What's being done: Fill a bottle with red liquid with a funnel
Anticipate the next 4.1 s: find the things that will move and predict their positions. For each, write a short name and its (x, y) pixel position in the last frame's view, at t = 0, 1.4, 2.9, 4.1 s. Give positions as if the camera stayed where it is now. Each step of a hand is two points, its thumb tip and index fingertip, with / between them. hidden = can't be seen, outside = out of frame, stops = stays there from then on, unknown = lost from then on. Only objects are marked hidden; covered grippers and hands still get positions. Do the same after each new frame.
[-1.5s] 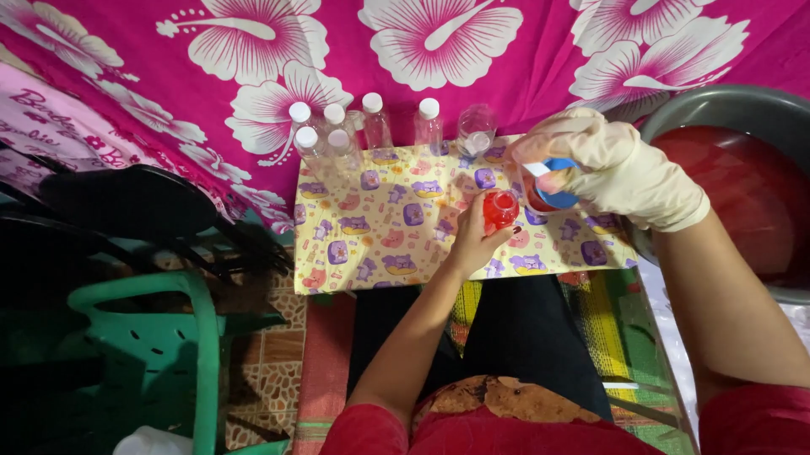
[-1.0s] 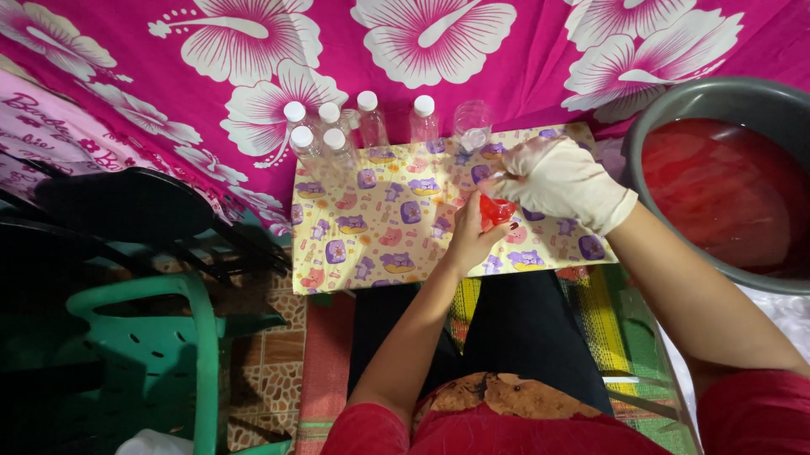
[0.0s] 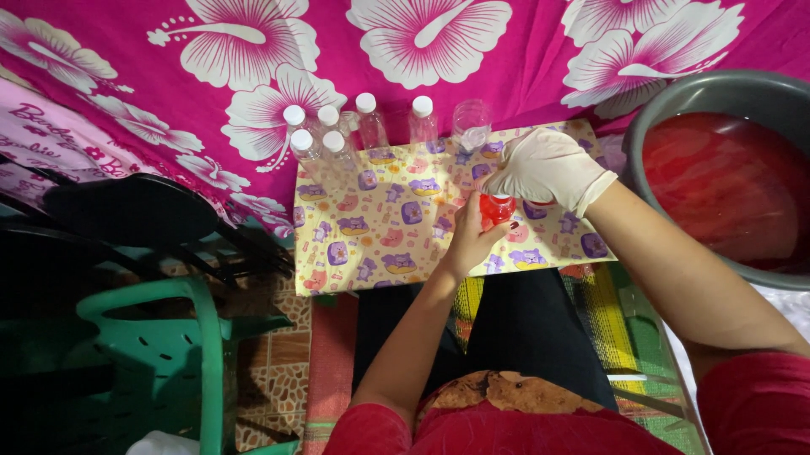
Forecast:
white bottle cap: hidden hidden (506, 182) (496, 201)
right hand: (496, 189)/(512, 180) (485, 197)/(487, 179) (501, 204)/(494, 185) (485, 212)/(490, 192)

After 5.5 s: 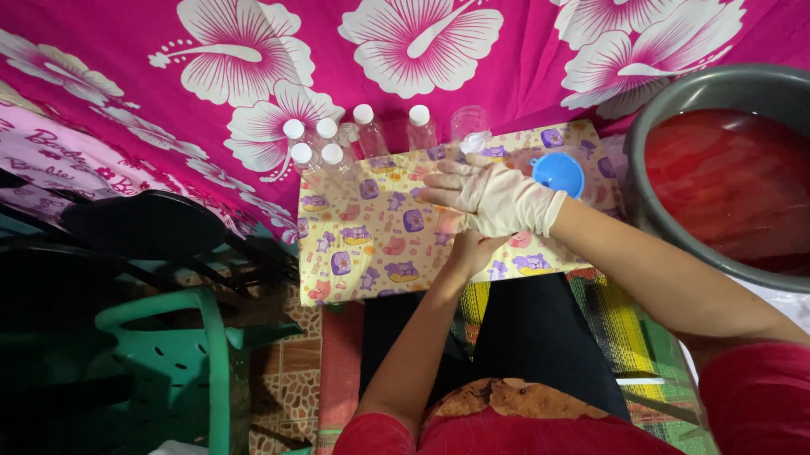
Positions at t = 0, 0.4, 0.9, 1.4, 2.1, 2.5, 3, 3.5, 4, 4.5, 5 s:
clear plastic bottle of red liquid: hidden hidden (495, 218) (489, 228) (488, 231) (488, 233) (487, 235) (492, 230) (494, 231) (492, 230) (498, 218)
left hand: (520, 225)/(503, 234) (524, 232)/(511, 209) (521, 234)/(497, 196) (514, 232)/(495, 204) (521, 230)/(513, 219) (513, 229)/(502, 194) (517, 231)/(509, 210) (511, 236)/(489, 204) (520, 233)/(495, 205) (522, 231)/(495, 203) (523, 236)/(490, 200)
right hand: (441, 236)/(417, 191) (429, 223)/(429, 199) (462, 175)/(465, 130) (532, 140)/(473, 166) (457, 227)/(422, 183) (455, 197)/(439, 161) (454, 217)/(424, 182) (458, 200)/(449, 162) (475, 200)/(482, 180) (478, 204)/(488, 191) (488, 160)/(489, 159)

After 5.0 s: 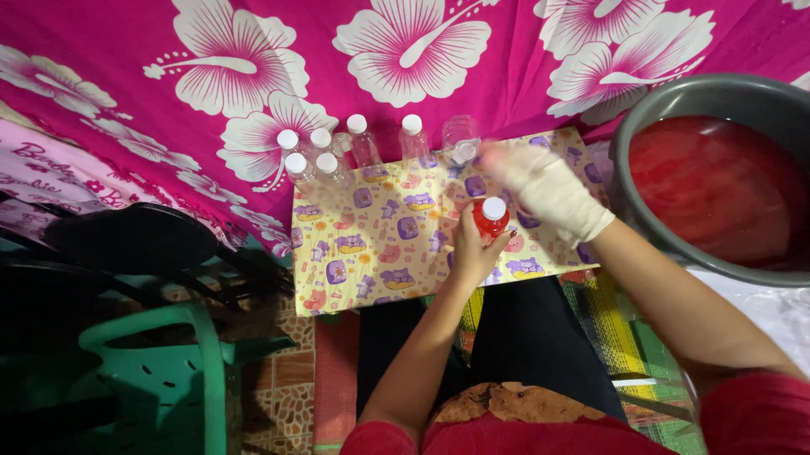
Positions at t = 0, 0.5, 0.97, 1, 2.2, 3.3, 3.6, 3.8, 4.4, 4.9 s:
left hand: (514, 238)/(481, 204) (579, 261)/(554, 225) (593, 283)/(596, 298) (592, 278)/(595, 292) (553, 232)/(539, 218) (478, 233)/(461, 216) (508, 240)/(487, 208) (508, 241)/(492, 228) (510, 232)/(488, 211) (503, 247)/(462, 195)
right hand: (479, 163)/(479, 163) (619, 92)/(567, 72) (640, 90)/(542, 91) (651, 90)/(554, 85) (583, 104)/(594, 56) (481, 198)/(477, 157) (469, 229)/(459, 201) (466, 227)/(458, 203) (477, 221)/(472, 209) (482, 208)/(481, 201)

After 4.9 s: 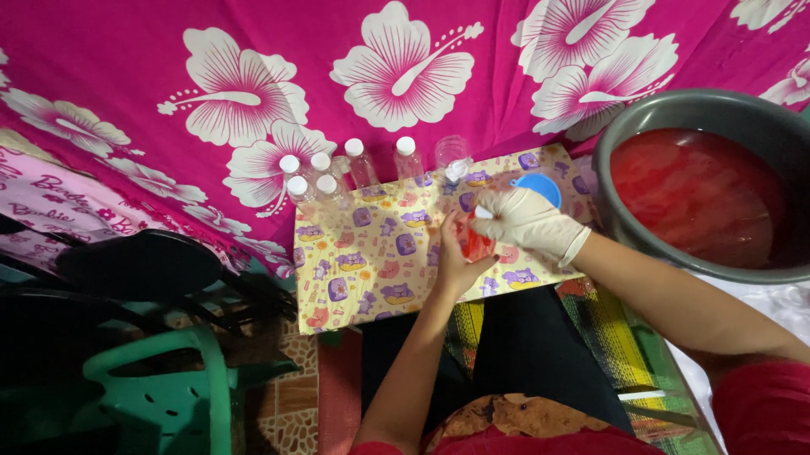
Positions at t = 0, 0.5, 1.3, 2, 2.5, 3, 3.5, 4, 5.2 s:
clear plastic bottle of red liquid: (477, 236) (501, 145) (489, 157) (490, 153) (480, 154) (475, 153) (466, 148) stops
white bottle cap: (483, 212) (511, 105) (493, 125) (494, 123) (483, 124) (478, 122) (469, 121) stops
empty clear plastic bottle: (337, 202) (337, 202) (337, 202) (337, 202) (337, 202) (337, 202) (337, 202) (323, 221) (460, 253)
white bottle cap: (327, 183) (327, 183) (327, 183) (327, 183) (327, 183) (327, 183) (327, 183) (319, 206) hidden
left hand: (498, 262)/(456, 214) (483, 264)/(454, 224) (479, 266)/(466, 235) (475, 263)/(470, 243) (475, 264)/(471, 245) (472, 265)/(469, 246) (390, 220)/(364, 204) (344, 223)/(319, 204) (484, 263)/(467, 229)
right hand: (476, 225)/(474, 218) (500, 115)/(501, 108) (484, 140)/(494, 130) (479, 141)/(487, 122) (468, 135)/(477, 121) (468, 128)/(476, 119) (515, 114)/(515, 119) (524, 112)/(524, 121) (461, 245)/(477, 239)

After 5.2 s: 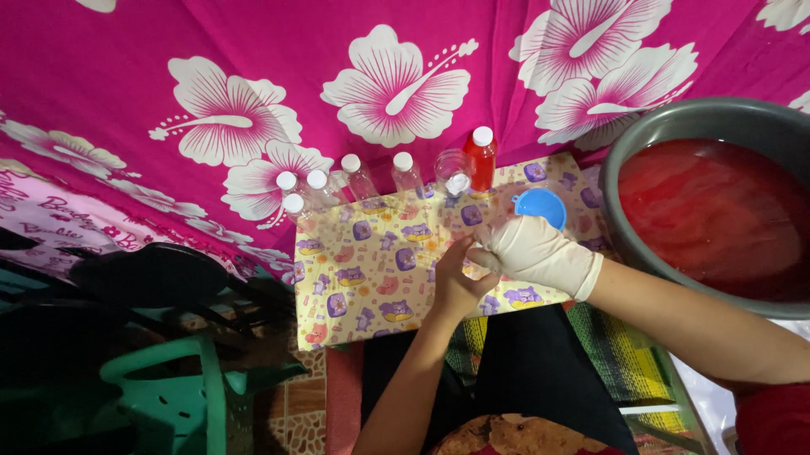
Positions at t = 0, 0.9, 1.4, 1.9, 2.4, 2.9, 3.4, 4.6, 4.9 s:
empty clear plastic bottle: (472, 264) (472, 257) (480, 246) (479, 246) (474, 254) stops
white bottle cap: hidden hidden (529, 225) (534, 240) (538, 253) stops
blue plastic funnel: (540, 210) (540, 210) (540, 210) (540, 210) (540, 210) (540, 210) (538, 200) (522, 181) (520, 181)
left hand: (498, 272)/(481, 237) (503, 265)/(483, 237) (497, 263)/(483, 225) (492, 266)/(479, 221) (453, 228)/(449, 204) (487, 191)/(497, 183) (498, 196)/(502, 197) (484, 184)/(483, 186) (484, 185)/(483, 189)
right hand: (474, 255)/(490, 248) (485, 254)/(482, 237) (514, 245)/(522, 234) (523, 254)/(535, 242) (610, 103)/(607, 125) (619, 103)/(614, 118) (592, 105)/(589, 129) stops

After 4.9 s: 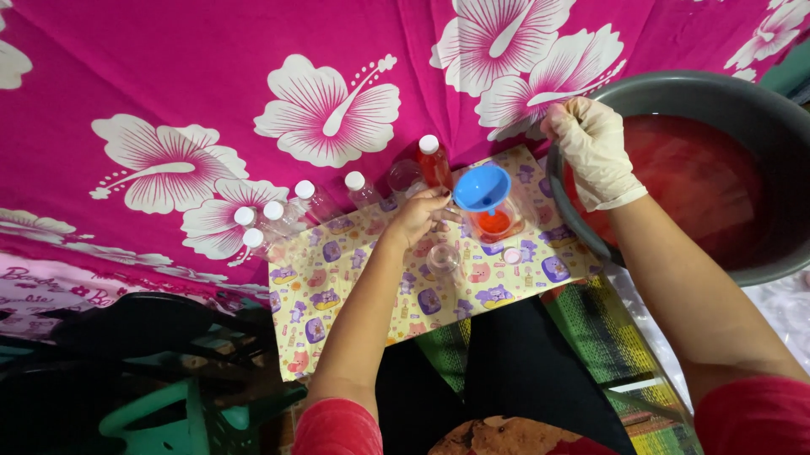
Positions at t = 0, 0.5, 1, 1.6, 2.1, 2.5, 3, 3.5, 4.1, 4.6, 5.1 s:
empty clear plastic bottle: (444, 262) (444, 262) (444, 262) (444, 262) (444, 262) (444, 262) (444, 262) (449, 275) (433, 277) stops
blue plastic funnel: (482, 188) (448, 183) (411, 226) (437, 240) (442, 239) (442, 239) (442, 239) (454, 231) (431, 237) (436, 230) (434, 230)
left hand: (453, 194)/(452, 198) (416, 196)/(421, 191) (380, 233)/(391, 232) (401, 238)/(405, 245) (386, 229)/(393, 232) (382, 263)/(388, 264) (415, 283)/(411, 275) (474, 284)/(432, 239) (454, 281)/(432, 251) (451, 277)/(431, 249) (452, 277)/(427, 247)
right hand: (543, 102)/(544, 128) (545, 103)/(547, 129) (550, 108)/(550, 125) (552, 107)/(553, 122) (554, 108)/(552, 122) (554, 111)/(553, 126) (526, 125)/(528, 138) (511, 206)/(527, 174) (519, 191)/(533, 170) (514, 193)/(517, 188) (488, 204)/(510, 205)

